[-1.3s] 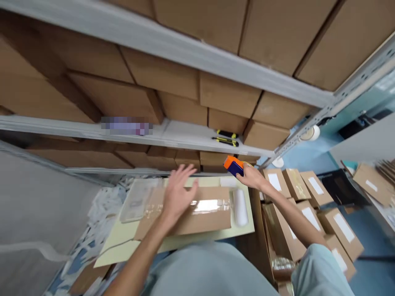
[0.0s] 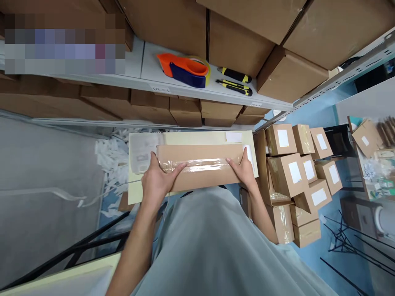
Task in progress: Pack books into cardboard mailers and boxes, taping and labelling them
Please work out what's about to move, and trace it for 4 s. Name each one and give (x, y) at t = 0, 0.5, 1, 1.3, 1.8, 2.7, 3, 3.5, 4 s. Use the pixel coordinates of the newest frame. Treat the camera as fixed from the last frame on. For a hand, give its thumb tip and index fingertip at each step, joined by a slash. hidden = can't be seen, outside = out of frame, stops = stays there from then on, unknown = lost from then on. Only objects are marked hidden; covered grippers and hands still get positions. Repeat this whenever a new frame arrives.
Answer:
narrow cardboard box: (201, 166) (205, 162) (204, 158) (203, 156) (204, 156) (207, 147) (203, 146) (203, 155) (203, 159)
right hand: (227, 157)/(244, 146) (241, 152)/(241, 148) (209, 162)/(219, 145) (220, 157)/(236, 144) (248, 156)/(251, 153) (263, 177)/(263, 162) (241, 178)/(240, 175) (234, 160)/(233, 160) (243, 158)/(237, 157)

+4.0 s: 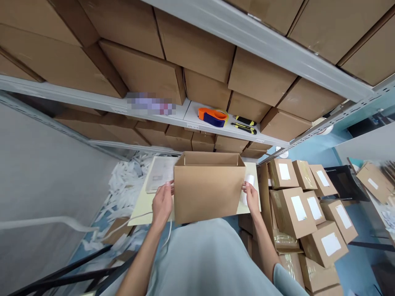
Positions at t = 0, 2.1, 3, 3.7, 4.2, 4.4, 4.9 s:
narrow cardboard box: (209, 187) (238, 181) (238, 181) (238, 181) (210, 177) (207, 180) (206, 181)
books in translucent plastic bag: (160, 173) (158, 174) (192, 170) (221, 161) (210, 187) (210, 186) (208, 183)
right hand: (248, 183)/(242, 183) (213, 203)/(215, 205) (219, 160)/(205, 161) (228, 164)/(227, 159) (211, 174)/(211, 177) unknown

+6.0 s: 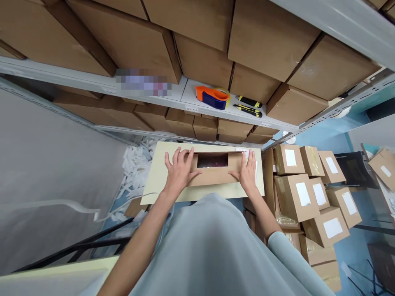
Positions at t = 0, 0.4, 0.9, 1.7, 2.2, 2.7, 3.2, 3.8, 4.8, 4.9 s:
narrow cardboard box: (214, 169) (210, 167) (210, 167) (188, 171) stops
orange and blue tape dispenser: (213, 98) (213, 98) (213, 98) (206, 94) (203, 111) (203, 144) (202, 166) (197, 181) (220, 158) (219, 159)
left hand: (202, 169)/(194, 151) (194, 166)/(191, 165) (192, 164)/(191, 165) (202, 102)/(207, 93) (190, 136)/(191, 129) (184, 167)/(188, 161) (148, 176)/(165, 167) (151, 193)/(163, 190) unknown
right hand: (228, 170)/(242, 152) (232, 167)/(236, 158) (238, 162)/(237, 163) (212, 103)/(211, 92) (196, 122)/(198, 114) (189, 158)/(189, 153) (197, 185)/(198, 175) (199, 199)/(201, 189) (218, 169)/(225, 167) (217, 168)/(225, 167)

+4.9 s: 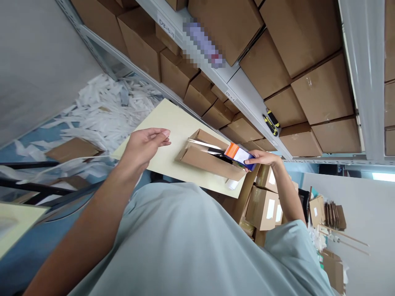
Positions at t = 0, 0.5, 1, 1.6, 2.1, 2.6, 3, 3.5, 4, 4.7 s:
narrow cardboard box: (211, 157) (211, 157) (211, 157) (211, 157) (211, 157) (219, 158) (215, 157) hidden hidden (223, 159)
orange and blue tape dispenser: (240, 156) (238, 153) (240, 156) (234, 160) (234, 161) (227, 163) (253, 173) (255, 174) (248, 174) (260, 122)
left hand: (169, 132)/(169, 133) (175, 138)/(171, 141) (180, 139)/(175, 142) (178, 139)/(174, 140) (188, 141)/(186, 140) (194, 143)/(188, 143) (190, 143)/(185, 140) unknown
right hand: (244, 164)/(244, 166) (242, 158)/(244, 163) (244, 162)/(246, 164) (236, 166)/(237, 168) (237, 167)/(239, 172) (236, 158)/(235, 162) (265, 158)/(263, 168) (257, 168)/(263, 173) (250, 179)/(250, 181) (261, 132)/(262, 126)

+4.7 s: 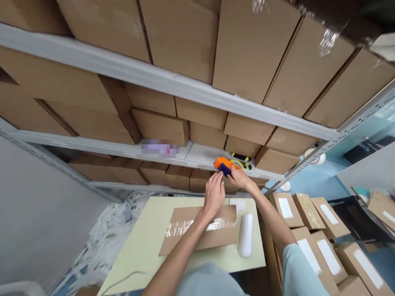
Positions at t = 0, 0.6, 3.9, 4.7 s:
narrow cardboard box: (201, 229) (201, 229) (179, 225) (178, 221)
orange and blue tape dispenser: (226, 167) (210, 155) (210, 155) (209, 169)
left hand: (221, 183)/(224, 173) (189, 195)/(186, 185) (155, 223)/(147, 215) (178, 214)/(182, 207)
right hand: (229, 176)/(230, 169) (218, 170)/(221, 160) (205, 221)/(216, 206) (206, 178)/(210, 172)

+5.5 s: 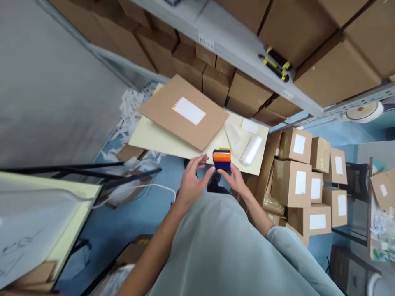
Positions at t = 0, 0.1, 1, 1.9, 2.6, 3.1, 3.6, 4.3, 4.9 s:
narrow cardboard box: (184, 112) (184, 112) (184, 112) (184, 112) (184, 112) (184, 112) (180, 112) (182, 118) (177, 122)
orange and blue tape dispenser: (222, 160) (222, 170) (223, 191) (228, 164) (229, 162) (227, 164) (221, 167) (207, 173) (232, 185)
left hand: (212, 168)/(210, 159) (212, 172)/(210, 162) (206, 192)/(209, 192) (186, 149)/(186, 146) (186, 147)/(188, 145) (181, 144)/(177, 143) (202, 141)/(195, 131) (219, 131)/(216, 123) (209, 135)/(207, 130)
right hand: (217, 171)/(216, 163) (220, 181)/(219, 171) (227, 202)/(230, 199) (226, 171)/(230, 169) (227, 170)/(231, 168) (225, 170)/(229, 168) (218, 175)/(220, 173) (207, 180)/(202, 178) (233, 190)/(230, 187)

